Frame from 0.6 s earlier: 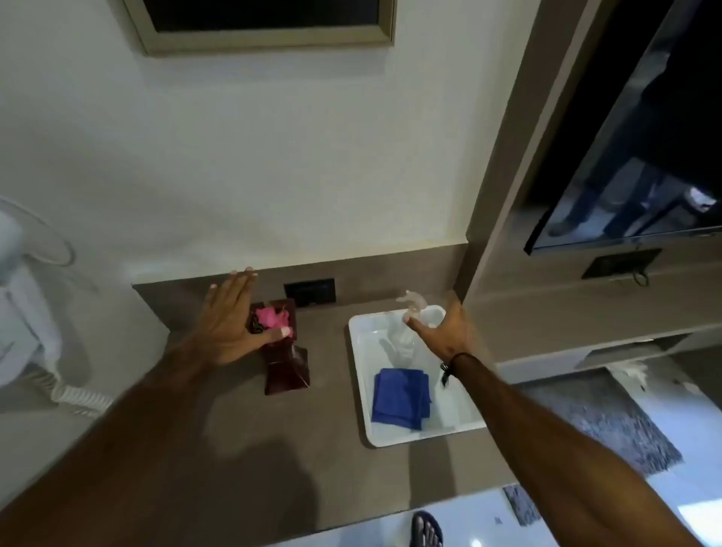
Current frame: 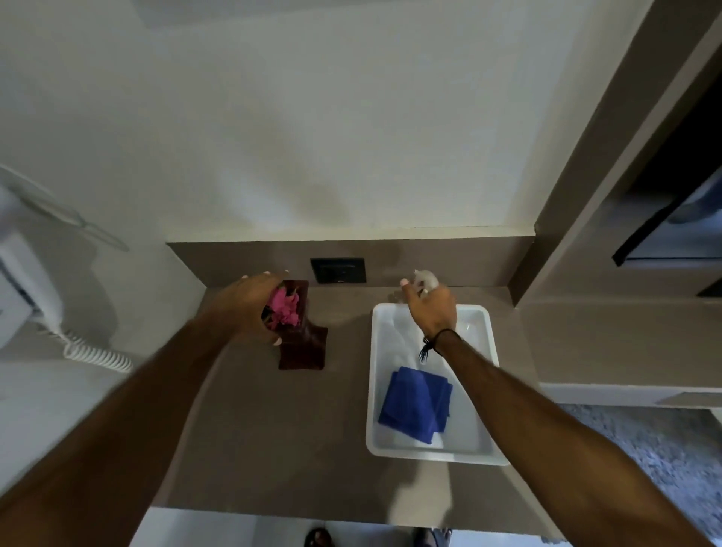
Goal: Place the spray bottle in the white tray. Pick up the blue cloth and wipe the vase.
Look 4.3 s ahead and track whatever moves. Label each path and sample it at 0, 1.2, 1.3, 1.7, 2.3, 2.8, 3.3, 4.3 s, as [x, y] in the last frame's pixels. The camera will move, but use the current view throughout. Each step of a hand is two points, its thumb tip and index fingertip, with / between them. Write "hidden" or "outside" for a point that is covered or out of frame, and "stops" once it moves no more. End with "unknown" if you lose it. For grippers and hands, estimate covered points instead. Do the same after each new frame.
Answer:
clear spray bottle: [420, 307] [429, 311] [433, 316] [440, 317] stops
blue cloth: [415, 403] [415, 403] [415, 403] [415, 403] [407, 390] [275, 300] [301, 320] [270, 308]
dark red vase with pink flowers: [297, 328] [276, 326] [280, 325] [290, 327] [279, 329] [257, 325] [254, 323] [248, 321]
left hand: [280, 346]/[284, 275] [254, 348]/[261, 285] [260, 348]/[267, 283] [275, 350]/[284, 285] [258, 351]/[269, 286] [237, 350]/[248, 285] [235, 347]/[246, 283] [236, 347]/[242, 283]
right hand: [403, 281]/[409, 290] [419, 272]/[422, 287] [425, 280]/[427, 298] [420, 337]/[466, 322] [401, 383]/[417, 377] [281, 315]/[280, 308] [301, 345]/[303, 326] [271, 311]/[270, 303]

